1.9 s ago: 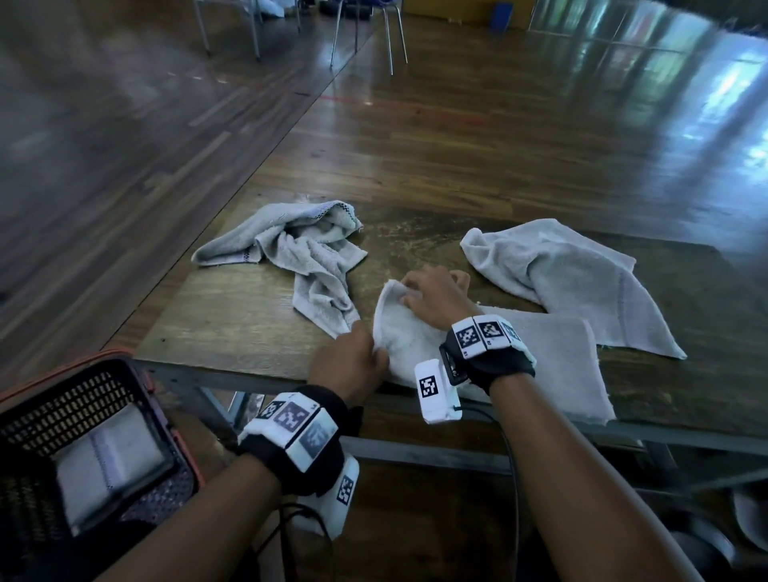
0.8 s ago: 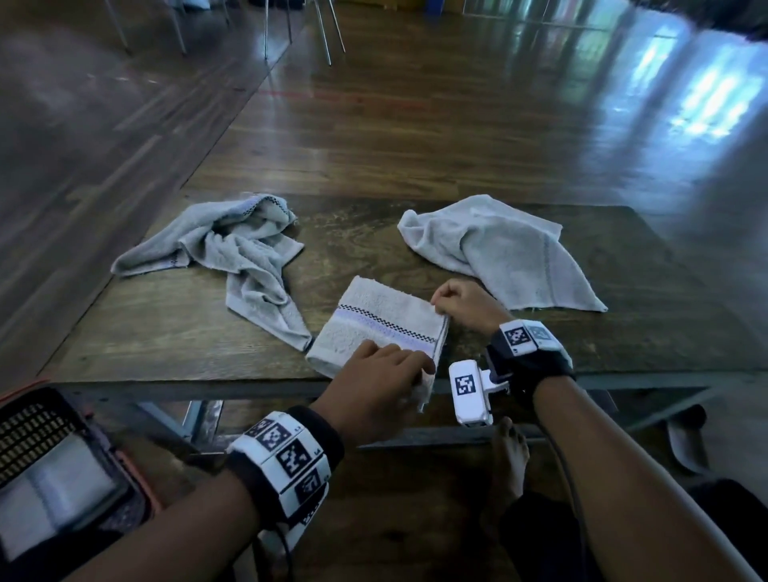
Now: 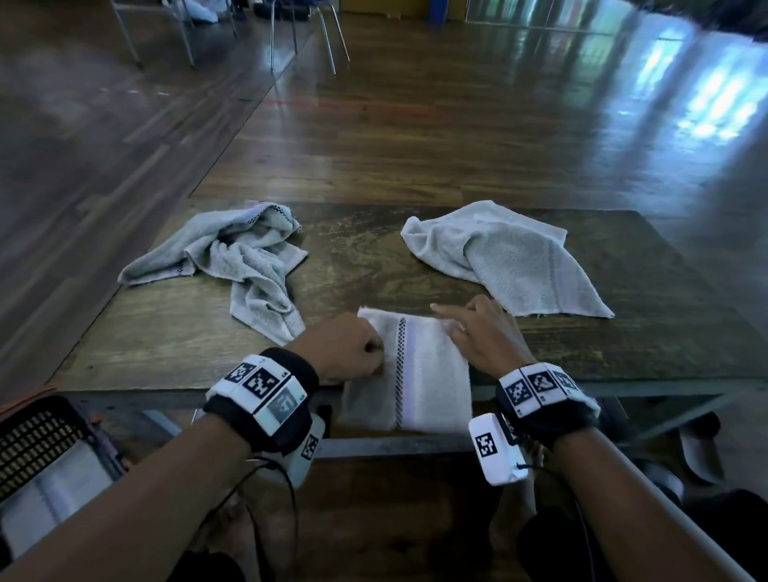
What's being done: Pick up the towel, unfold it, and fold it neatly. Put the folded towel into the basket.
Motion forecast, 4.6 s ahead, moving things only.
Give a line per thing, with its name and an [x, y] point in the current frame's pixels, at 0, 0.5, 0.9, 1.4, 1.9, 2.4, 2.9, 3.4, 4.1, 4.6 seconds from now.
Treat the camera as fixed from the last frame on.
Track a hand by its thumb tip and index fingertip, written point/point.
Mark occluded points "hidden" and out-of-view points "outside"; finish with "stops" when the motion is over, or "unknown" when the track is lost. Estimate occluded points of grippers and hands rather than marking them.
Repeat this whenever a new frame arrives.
white towel with checkered stripe: [408, 372] [412, 372] [412, 373] [418, 366] [412, 369] [409, 365] [269, 523] outside [33, 524] [46, 499]
left hand: [375, 353]/[375, 367] [373, 319]/[374, 322] [381, 316]/[397, 316] [404, 325]/[403, 300] [368, 338]/[334, 358] [366, 340]/[365, 349] [139, 497]/[166, 466] outside outside/[1, 542] outside
right hand: [448, 325]/[435, 304] [448, 316]/[461, 318] [449, 325]/[441, 322] [434, 327]/[445, 299] [450, 348]/[480, 380] [455, 352]/[459, 344] [418, 491]/[387, 428] outside [78, 487]/[79, 482] [83, 466]/[89, 450]

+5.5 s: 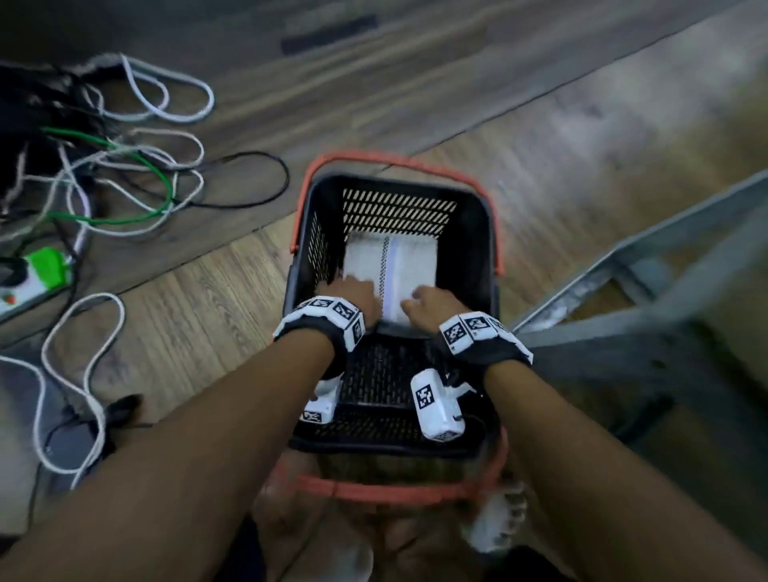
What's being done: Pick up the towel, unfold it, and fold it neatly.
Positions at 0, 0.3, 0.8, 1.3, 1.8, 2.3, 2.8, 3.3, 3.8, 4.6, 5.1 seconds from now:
white towel with checkered stripe: [391, 274] [396, 305] [396, 305] hidden hidden hidden hidden hidden hidden hidden hidden
left hand: [376, 296]/[362, 287] [438, 284]/[391, 272] unknown
right hand: [405, 301]/[418, 299] [555, 354]/[563, 353] unknown

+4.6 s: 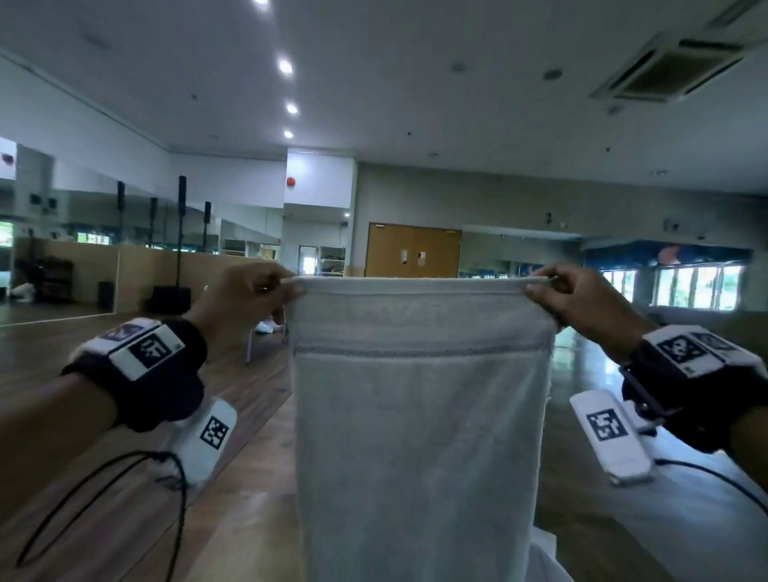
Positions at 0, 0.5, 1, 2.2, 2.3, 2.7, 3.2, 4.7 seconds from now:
white towel with checkered stripe: [420, 438] [406, 385] [382, 460] outside outside outside outside outside
left hand: [301, 289]/[301, 294] [301, 200]/[299, 199] [307, 311]/[305, 310] outside [285, 571]/[292, 571] outside outside [272, 489]/[272, 481]
right hand: [525, 284]/[527, 285] [525, 223]/[525, 220] [475, 322]/[474, 320] outside outside outside outside [498, 510]/[486, 504]

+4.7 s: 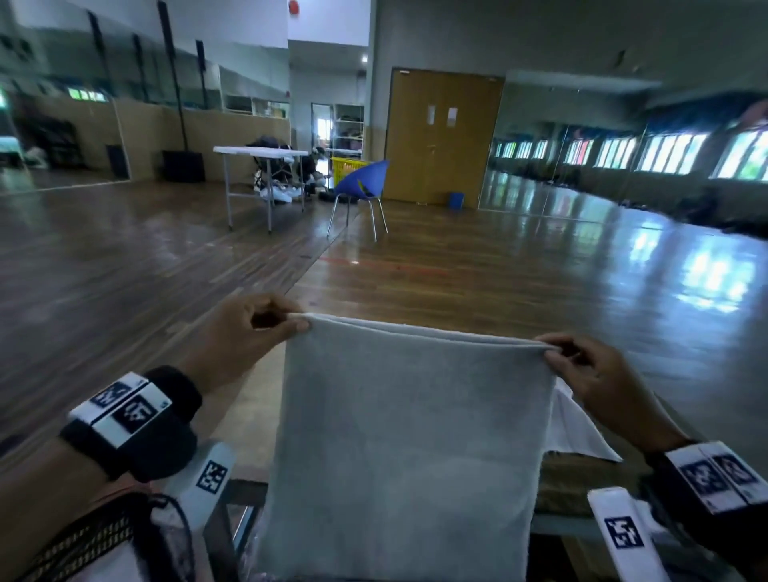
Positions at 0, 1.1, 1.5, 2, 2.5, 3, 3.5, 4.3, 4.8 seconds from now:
white towel with checkered stripe: [408, 450] [397, 450] [385, 428] [371, 404] [368, 431] [374, 435] [372, 436] [368, 455] [372, 471]
left hand: [303, 324]/[303, 318] [289, 367]/[289, 344] [278, 357]/[284, 363] [295, 340]/[299, 338] [281, 438]/[290, 436] [288, 440]/[296, 435] [281, 452]/[291, 444] [275, 480]/[280, 473] [291, 421]/[290, 422]
right hand: [546, 355]/[537, 348] [520, 364]/[516, 365] [517, 367]/[507, 371] [461, 357]/[460, 354] [447, 475]/[441, 466] [464, 460]/[457, 449] [459, 479]/[450, 467] [466, 504]/[458, 486] [463, 427]/[457, 426]

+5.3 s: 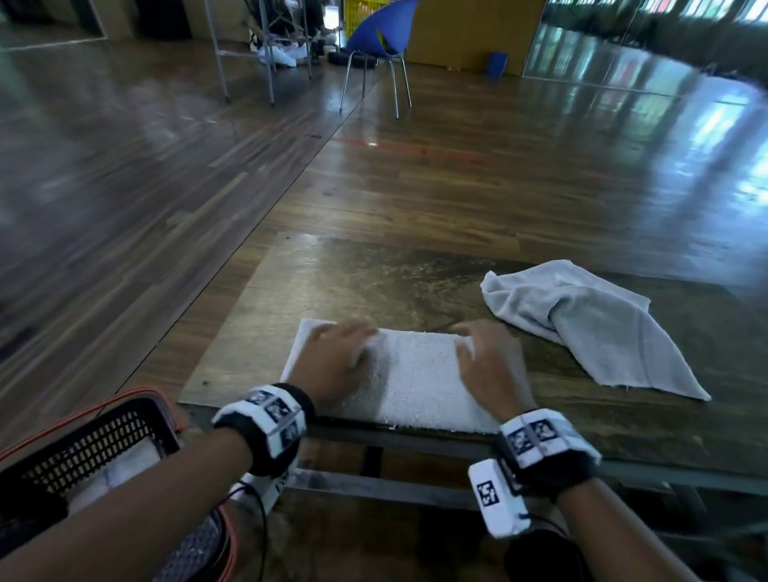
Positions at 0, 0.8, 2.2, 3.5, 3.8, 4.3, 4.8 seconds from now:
white towel with checkered stripe: [406, 377] [401, 369] [407, 369] [390, 408] stops
left hand: [368, 348]/[375, 327] [349, 355]/[334, 316] [445, 432]/[455, 418] [347, 354]/[339, 356] [343, 346]/[336, 350] [370, 364]/[381, 356] [353, 351]/[357, 351]
right hand: [460, 336]/[453, 328] [462, 366]/[476, 337] [509, 358]/[502, 352] [421, 359]/[421, 361] [423, 361]/[428, 355] [425, 365]/[426, 352] [425, 354]/[427, 352]

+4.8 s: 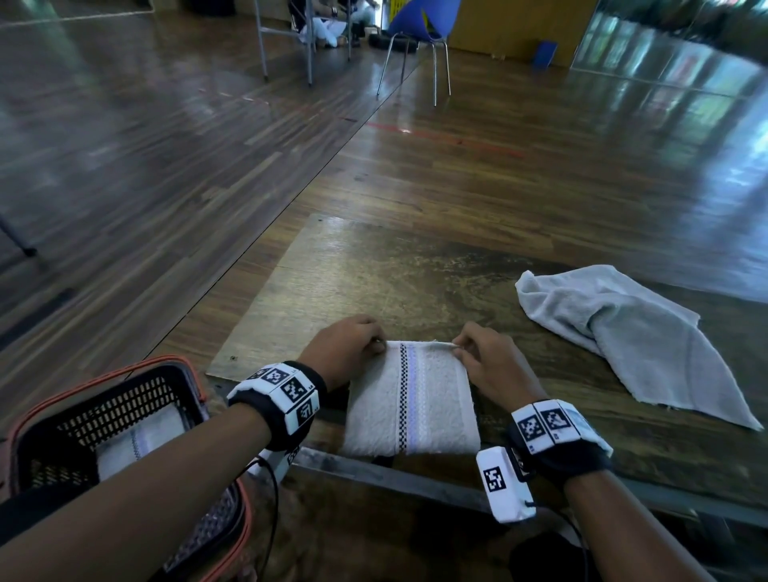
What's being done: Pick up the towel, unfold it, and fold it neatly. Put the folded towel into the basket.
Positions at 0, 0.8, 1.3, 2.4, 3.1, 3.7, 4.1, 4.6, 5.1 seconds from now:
white towel with checkered stripe: [412, 398] [419, 392] [417, 386] [418, 436] outside [125, 519] [138, 446] [144, 449] [146, 451]
left hand: [381, 341]/[384, 341] [397, 352]/[407, 345] [404, 362]/[400, 328] [368, 425]/[378, 421] outside [57, 544]/[77, 527] [80, 461]/[88, 450] [91, 470]/[94, 460] [122, 452]/[105, 439]
right hand: [455, 351]/[457, 349] [452, 365]/[439, 353] [428, 360]/[444, 330] [473, 446]/[466, 424] [300, 572]/[290, 544] [172, 487]/[156, 484] [172, 423]/[162, 420] [175, 421]/[170, 417] [153, 443]/[159, 410]

